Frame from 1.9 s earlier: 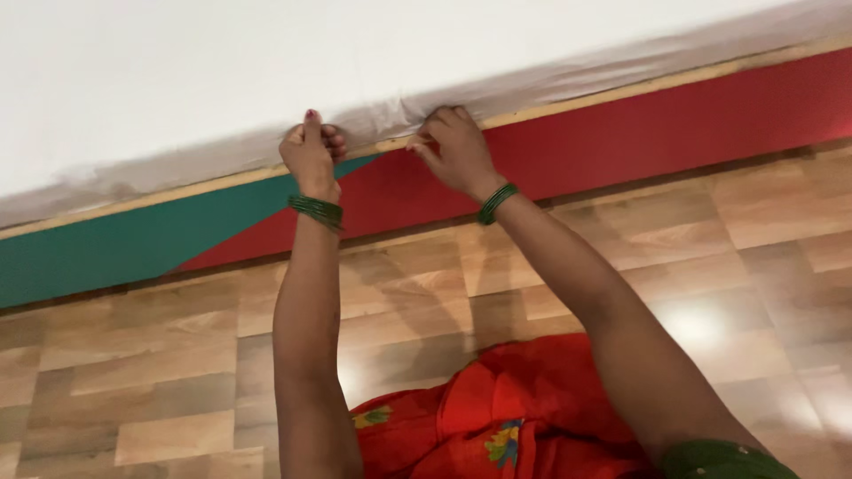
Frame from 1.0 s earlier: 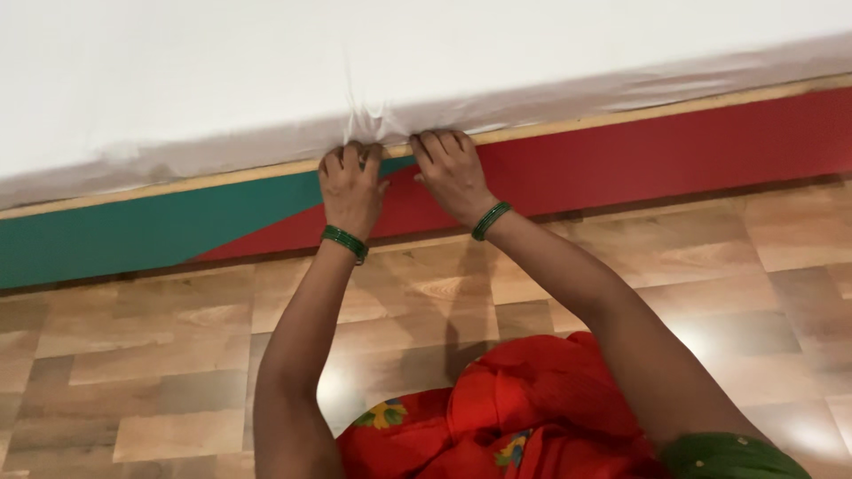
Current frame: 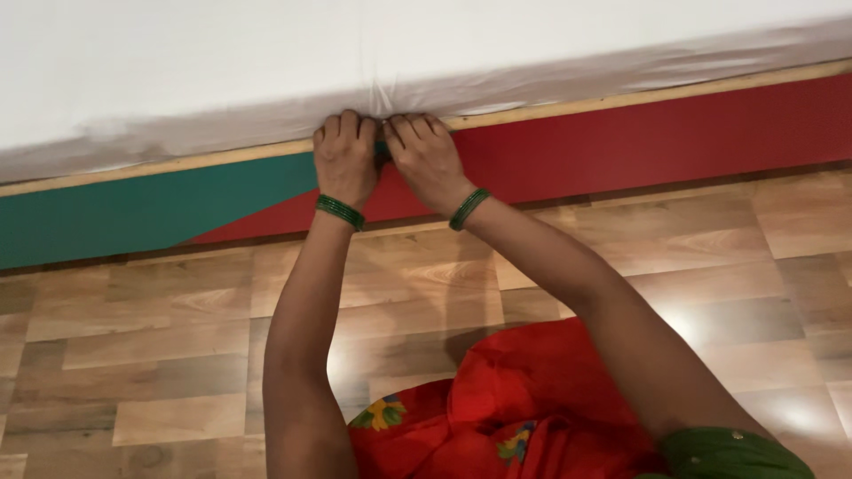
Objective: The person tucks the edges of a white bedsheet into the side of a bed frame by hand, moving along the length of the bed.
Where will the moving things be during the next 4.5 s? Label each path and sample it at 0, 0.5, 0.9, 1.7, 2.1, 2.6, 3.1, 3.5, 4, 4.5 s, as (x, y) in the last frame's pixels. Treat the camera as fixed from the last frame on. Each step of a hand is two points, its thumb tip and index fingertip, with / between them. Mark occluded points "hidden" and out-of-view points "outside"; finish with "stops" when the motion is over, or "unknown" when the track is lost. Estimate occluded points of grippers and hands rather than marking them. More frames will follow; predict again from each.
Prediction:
white bedsheet: (377, 64) (364, 62) (369, 62) (364, 64) (360, 70) (357, 76) (351, 68) (355, 66) (378, 67) (360, 59)
left hand: (379, 145)/(373, 130) (369, 156)/(372, 129) (336, 179)/(312, 145) (341, 158)/(328, 138) (316, 178)/(286, 138) (315, 175)/(284, 143) (315, 173)/(280, 141) (310, 166)/(286, 143) (322, 171)/(299, 151) (294, 175)/(259, 149)
right hand: (395, 148)/(388, 119) (393, 137)/(392, 131) (402, 162)/(400, 133) (372, 150)/(364, 126) (362, 163)/(358, 133) (361, 176)/(357, 133) (366, 165)/(354, 130) (326, 163)/(313, 130) (332, 164)/(326, 148) (436, 74)/(417, 99)

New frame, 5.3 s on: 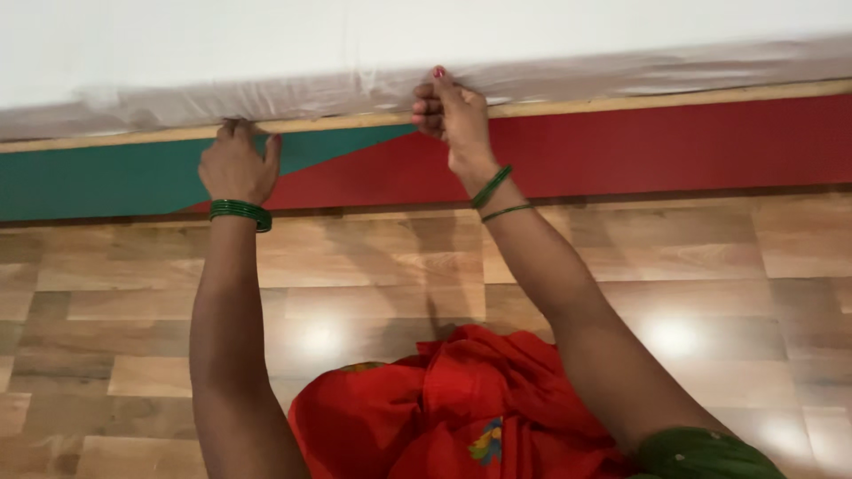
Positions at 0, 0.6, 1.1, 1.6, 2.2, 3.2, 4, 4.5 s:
white bedsheet: (373, 59) (358, 53) (363, 53) (340, 60) (335, 59) (344, 71) (339, 69) (357, 67)
left hand: (276, 135)/(250, 127) (250, 87)/(263, 113) (221, 69)/(246, 111) (258, 114)/(268, 150) (212, 94)/(244, 126) (331, 166)/(315, 127) (328, 131)/(327, 126) (307, 146)/(297, 110)
right hand: (440, 70)/(421, 96) (467, 72)/(447, 101) (407, 97)/(391, 123) (405, 127)/(396, 132) (411, 99)/(403, 121) (367, 160)/(366, 125) (353, 143)/(347, 119) (352, 136)/(349, 118)

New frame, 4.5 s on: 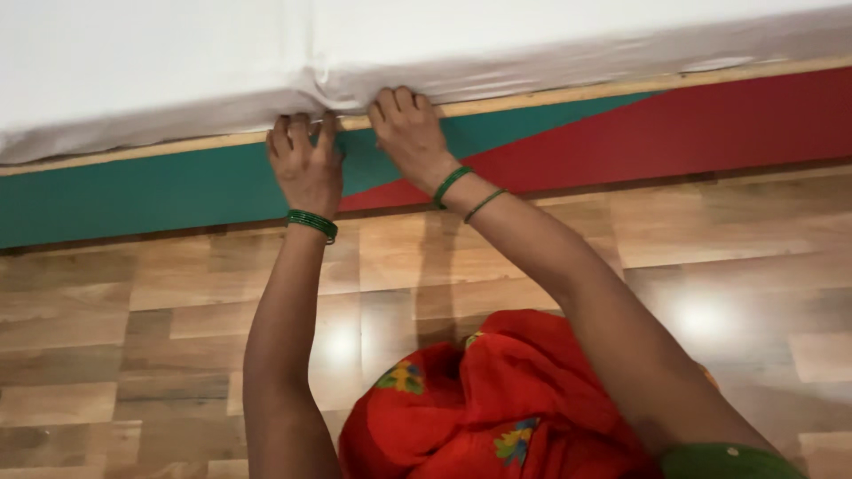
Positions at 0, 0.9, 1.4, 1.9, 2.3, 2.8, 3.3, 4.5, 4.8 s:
white bedsheet: (386, 59) (377, 42) (379, 41) (382, 50) (376, 48) (374, 49) (372, 49) (363, 42) (360, 44)
left hand: (338, 148)/(328, 112) (347, 143)/(328, 114) (348, 157)/(347, 109) (358, 166)/(355, 126) (338, 164)/(320, 126) (334, 151)/(320, 127) (330, 148)/(319, 125) (362, 150)/(349, 103) (353, 148)/(353, 103)
right hand: (384, 133)/(381, 114) (386, 133)/(379, 106) (374, 139)/(360, 115) (379, 134)/(375, 120) (386, 154)/(379, 119) (356, 165)/(343, 120) (344, 137)/(342, 122) (375, 146)/(364, 120) (381, 161)/(363, 127)

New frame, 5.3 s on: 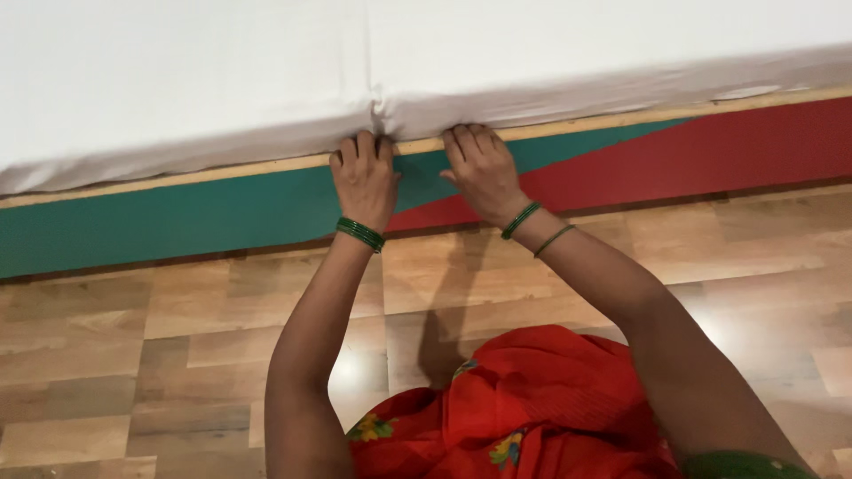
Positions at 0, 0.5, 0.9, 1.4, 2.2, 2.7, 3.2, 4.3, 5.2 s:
white bedsheet: (399, 72) (404, 76) (402, 79) (407, 68) (411, 64) (438, 74) (444, 84) (465, 81) (441, 67)
left hand: (396, 174)/(384, 142) (421, 159)/(425, 136) (413, 157)/(416, 144) (440, 170)/(444, 150) (453, 149)/(455, 137) (464, 146)/(464, 136) (467, 157)/(468, 143) (376, 199)/(359, 158) (370, 130)/(348, 124)
right hand: (446, 177)/(446, 131) (444, 166)/(438, 138) (483, 172)/(487, 131) (478, 168)/(488, 132) (488, 166)/(496, 121) (493, 162)/(503, 130) (495, 162)/(502, 133) (471, 189)/(471, 146) (464, 114)/(485, 86)

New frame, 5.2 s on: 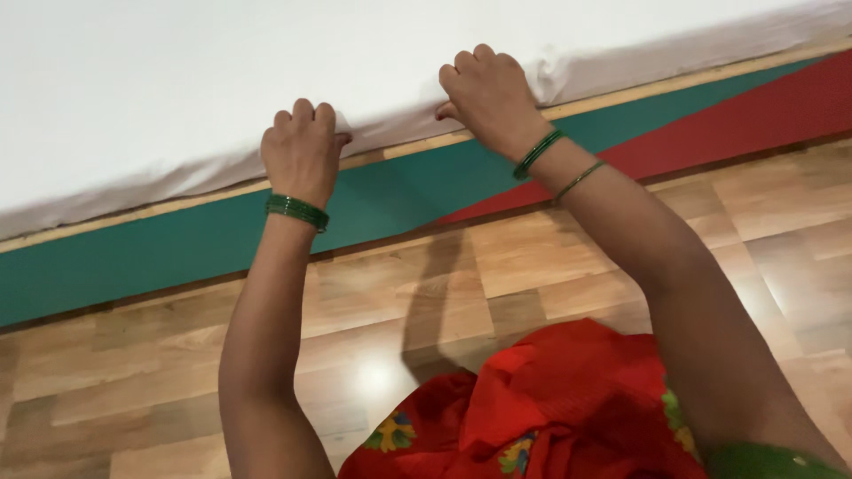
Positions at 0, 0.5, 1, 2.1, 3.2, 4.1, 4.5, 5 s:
white bedsheet: (413, 72) (384, 79) (369, 76) (416, 64) (413, 71) stops
left hand: (346, 138)/(323, 133) (342, 131)/(342, 140) (372, 133)/(369, 138) (355, 132)/(368, 156) (378, 143)/(387, 160) (381, 164)/(379, 141) (374, 154)/(376, 144) (397, 168)/(392, 146)
right hand: (440, 117)/(458, 88) (451, 100)/(467, 103) (474, 93)/(494, 96) (464, 112)/(451, 139) (467, 124)/(465, 142) (472, 150)/(462, 135) (475, 134)/(469, 124) (470, 172)/(461, 163)

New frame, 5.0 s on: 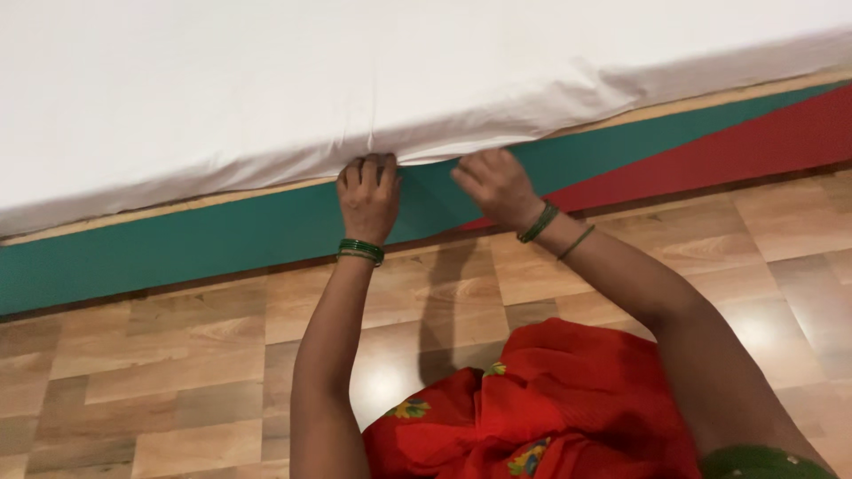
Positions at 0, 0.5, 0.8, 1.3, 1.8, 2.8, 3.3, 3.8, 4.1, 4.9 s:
white bedsheet: (413, 80) (412, 77) (416, 83) (418, 79) (409, 86) (419, 84) (421, 83) (418, 83) (419, 78) (379, 90)
left hand: (395, 176)/(389, 154) (421, 192)/(409, 159) (413, 178)/(405, 153) (418, 195)/(411, 156) (416, 167)/(420, 146) (412, 197)/(406, 152) (400, 196)/(391, 151) (404, 196)/(393, 154) (415, 190)/(408, 147) (370, 195)/(356, 154)
right hand: (467, 179)/(457, 170) (451, 195)/(448, 153) (449, 189)/(446, 153) (452, 189)/(453, 149) (457, 186)/(457, 154) (463, 182)/(464, 143) (483, 177)/(484, 135) (483, 173)/(487, 132) (462, 188)/(461, 144) (458, 177)/(463, 147)

